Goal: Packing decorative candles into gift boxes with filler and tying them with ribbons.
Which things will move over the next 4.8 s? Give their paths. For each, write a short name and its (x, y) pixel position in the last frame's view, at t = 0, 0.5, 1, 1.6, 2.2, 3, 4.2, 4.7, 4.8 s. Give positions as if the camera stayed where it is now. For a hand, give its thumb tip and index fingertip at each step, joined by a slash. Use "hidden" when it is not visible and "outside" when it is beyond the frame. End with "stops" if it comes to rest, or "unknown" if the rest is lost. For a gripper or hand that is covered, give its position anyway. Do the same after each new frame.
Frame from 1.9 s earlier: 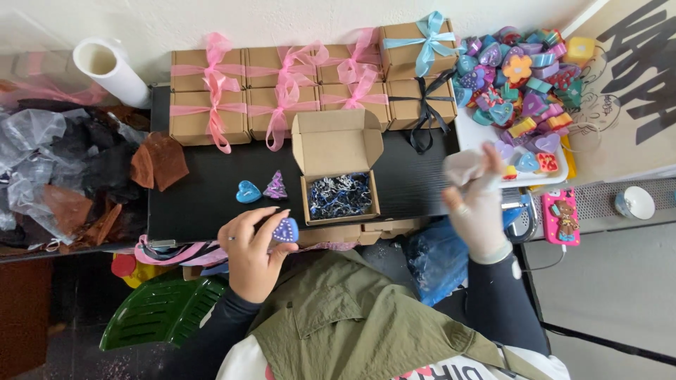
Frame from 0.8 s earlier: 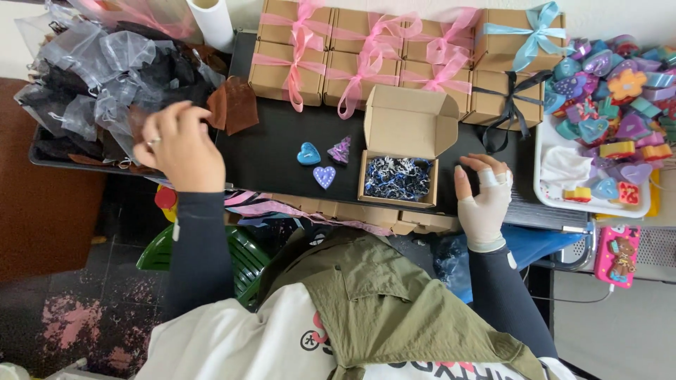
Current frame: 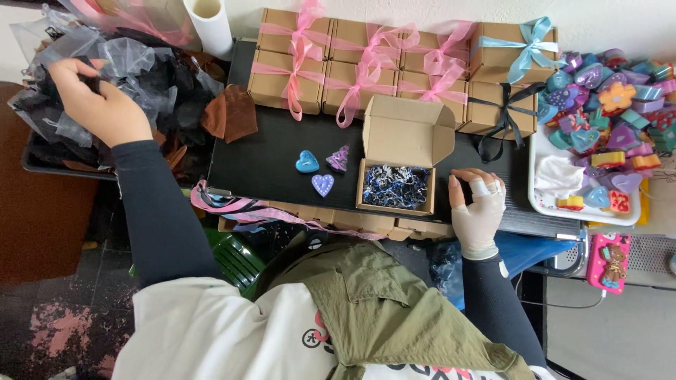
sheer gray organza pouch: hidden hidden hidden (91, 55) (223, 82) (403, 208) (424, 227) (383, 225) (376, 228)
sheer gray organza pouch: hidden hidden hidden (152, 116) (222, 169) (344, 244) (361, 233) (327, 251) (322, 248)
black organza pouch: hidden (136, 63) (98, 68) (126, 88) (183, 120) hidden hidden hidden hidden
left hand: (96, 83)/(93, 79) (142, 64)/(135, 66) (111, 65)/(94, 62) (140, 92)/(129, 96) (206, 105)/(207, 112) (376, 216)/(374, 208) (371, 211)/(365, 210) (356, 195)/(368, 202) (344, 189)/(358, 205)
right hand: (453, 178)/(456, 174) (452, 180)/(456, 176) (452, 179)/(456, 175) (450, 179)/(452, 176) (471, 176)/(469, 179) (428, 213)/(435, 180) (447, 195)/(455, 191) (410, 215)/(409, 216) (399, 219)/(398, 220)

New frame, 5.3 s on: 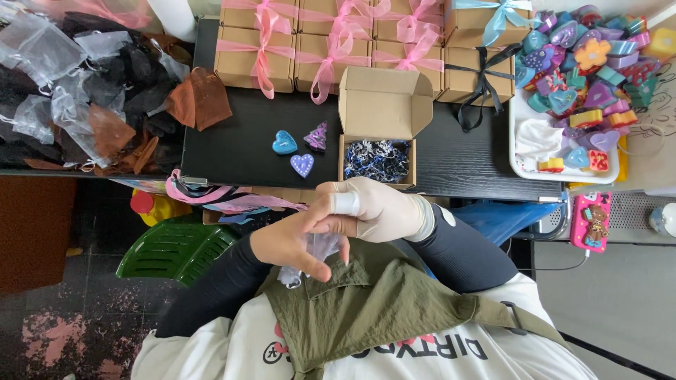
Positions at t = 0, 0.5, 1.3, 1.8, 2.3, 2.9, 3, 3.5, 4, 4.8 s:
purple dotted heart candle: (302, 165) (296, 166) (359, 168) (371, 199) (352, 203) (385, 236) (384, 246) (376, 234) (373, 217) (397, 233)
sheer gray organza pouch: (323, 243) (243, 182) (289, 186) (348, 198) (352, 203) (385, 237) (385, 239) (379, 228) (375, 210) (399, 229)
sheer gray organza pouch: (289, 274) hidden hidden hidden hidden hidden hidden (356, 245) (358, 231) (363, 244)
left hand: (324, 278)/(359, 205) (258, 187)/(241, 177) (291, 182)/(277, 175) (342, 207)/(340, 187) (368, 221)/(360, 198) (359, 264)/(373, 219) (358, 265)/(376, 228) (366, 202)/(370, 219) (369, 188)/(366, 198) (369, 197)/(391, 202)
right hand: (319, 234)/(311, 230) (300, 185)/(293, 149) (347, 197)/(363, 151) (362, 229)/(377, 186) (356, 242)/(375, 200) (405, 265)/(413, 246) (412, 264)/(418, 244) (402, 235)/(413, 218) (386, 211)/(393, 191) (459, 232)/(465, 220)

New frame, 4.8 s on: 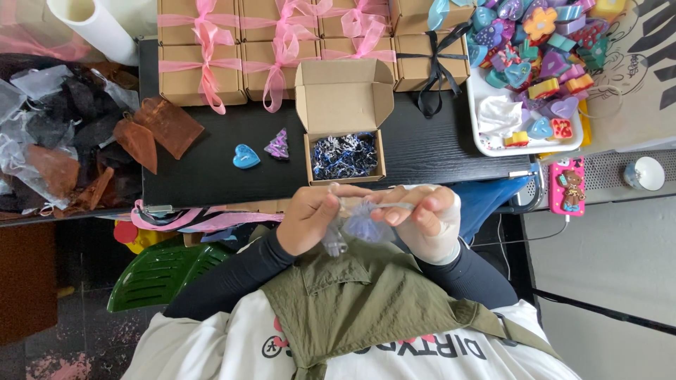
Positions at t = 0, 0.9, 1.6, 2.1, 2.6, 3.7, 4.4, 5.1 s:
purple dotted heart candle: (362, 226) (352, 208) (328, 146) (329, 146) (320, 143) stops
blue heart candle: (245, 157) (245, 157) (245, 157) (245, 157) (245, 157) (367, 191) (361, 186) (360, 191)
sheer gray organza pouch: (363, 222) (354, 207) (330, 143) (331, 144) (324, 140) stops
sheer gray organza pouch: (334, 241) (313, 245) hidden hidden hidden (325, 199) (321, 174) (320, 184)
brown organza pouch: (172, 127) (172, 127) (172, 127) (172, 127) (172, 127) (172, 127) (194, 145) (100, 126)
brown organza pouch: (136, 142) (136, 142) (136, 142) (136, 142) (136, 142) (136, 142) (136, 142) (68, 129)
left hand: (332, 193)/(358, 194) (348, 230)/(335, 210) (313, 191)/(323, 178) (315, 185)/(297, 156) (263, 164)/(229, 139) (328, 168)/(314, 138) (237, 159)/(221, 140) (152, 117)/(131, 111)
right hand: (423, 216)/(424, 204) (358, 223)/(357, 203) (322, 144)/(338, 123) (328, 141)/(347, 99) (342, 166)/(356, 133) (368, 216)/(353, 174) (356, 211)/(351, 172) (359, 210)/(349, 177)

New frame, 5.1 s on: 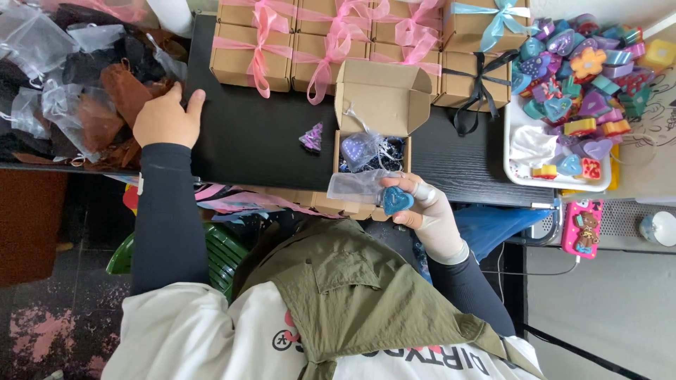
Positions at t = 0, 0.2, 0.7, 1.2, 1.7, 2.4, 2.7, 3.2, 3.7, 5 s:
blue heart candle: (396, 201) (405, 199) (400, 212) (419, 209) (396, 224) (388, 241) (417, 224) (389, 213) (389, 200) (373, 209)
sheer gray organza pouch: (357, 187) (365, 184) (357, 202) (357, 193) (357, 196) (363, 206) (367, 210) (364, 204) (367, 199) (375, 206)
brown organza pouch: (151, 93) (157, 86) (220, 95) stops
brown organza pouch: (125, 91) (128, 89) (215, 90) stops
left hand: (199, 93)/(178, 84) (200, 85)/(176, 82) (321, 148)/(321, 147) (353, 198)/(343, 194) (348, 189)/(338, 195) (362, 231)/(370, 182) (356, 218)/(363, 188) (353, 211)/(362, 184) (351, 206)/(362, 183) (390, 226)/(388, 203)
right hand: (393, 219)/(387, 185) (399, 218)/(395, 183) (397, 239)/(387, 197) (414, 236)/(403, 197) (396, 251)/(383, 214) (381, 259)/(379, 232) (404, 257)/(420, 210) (379, 246)/(397, 199) (376, 225)/(394, 182) (387, 228)/(388, 231)

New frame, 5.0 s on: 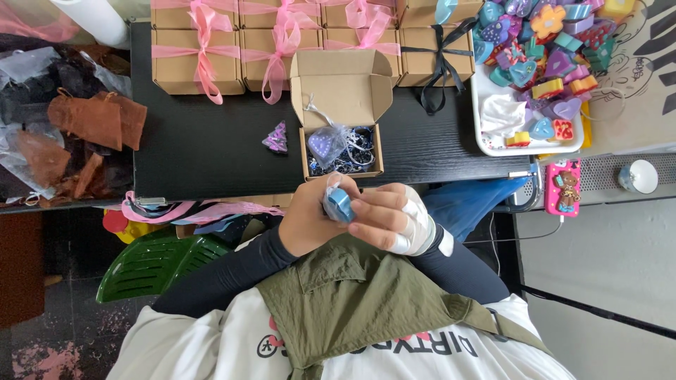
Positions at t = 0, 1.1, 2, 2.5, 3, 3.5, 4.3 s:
blue heart candle: (338, 204) (384, 192) (375, 197) (350, 225) (342, 224) (337, 219) (346, 214)
sheer gray organza pouch: (338, 201) (360, 224) (349, 223) (345, 229) (344, 211) (335, 208) (343, 203)
left hand: (358, 218)/(353, 195) (350, 199)/(358, 195) (337, 188)/(370, 200) (329, 210)/(372, 218) (343, 200)/(353, 212) (306, 166)/(340, 154) (313, 154)/(338, 134)
right hand: (354, 221)/(351, 225) (392, 209)/(367, 180) (378, 226)/(360, 184) (368, 234)/(374, 215) (366, 208)/(373, 202) (379, 217)/(390, 213) (350, 214)/(345, 180)

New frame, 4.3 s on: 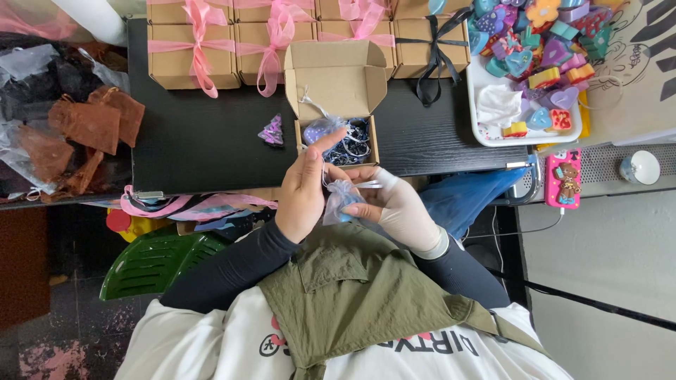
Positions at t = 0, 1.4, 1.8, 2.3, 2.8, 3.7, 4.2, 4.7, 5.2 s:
blue heart candle: (344, 211) (361, 134) stops
purple tree candle: (271, 131) (271, 131) (271, 131) (272, 132) (338, 192) (352, 227) (351, 210) (357, 210) (353, 248)
sheer gray organza pouch: (341, 201) (353, 134) stops
black organza pouch: hidden hidden hidden hidden hidden (309, 157) (332, 164) (324, 181) (329, 207)
left hand: (310, 152)/(336, 131) (335, 150)/(322, 134) (283, 158)/(242, 120) (288, 149)/(268, 125) (346, 219)/(345, 170) (270, 150)/(283, 109) (309, 173)/(323, 131) (320, 186)/(329, 146) (302, 193)/(329, 164)
right hand: (349, 212)/(344, 177) (359, 150)/(368, 122) (343, 182)/(361, 137) (340, 189)/(348, 148) (354, 203)/(332, 161) (360, 248)/(339, 221) (352, 231)/(341, 198) (370, 223)/(348, 201) (363, 272)/(339, 241)

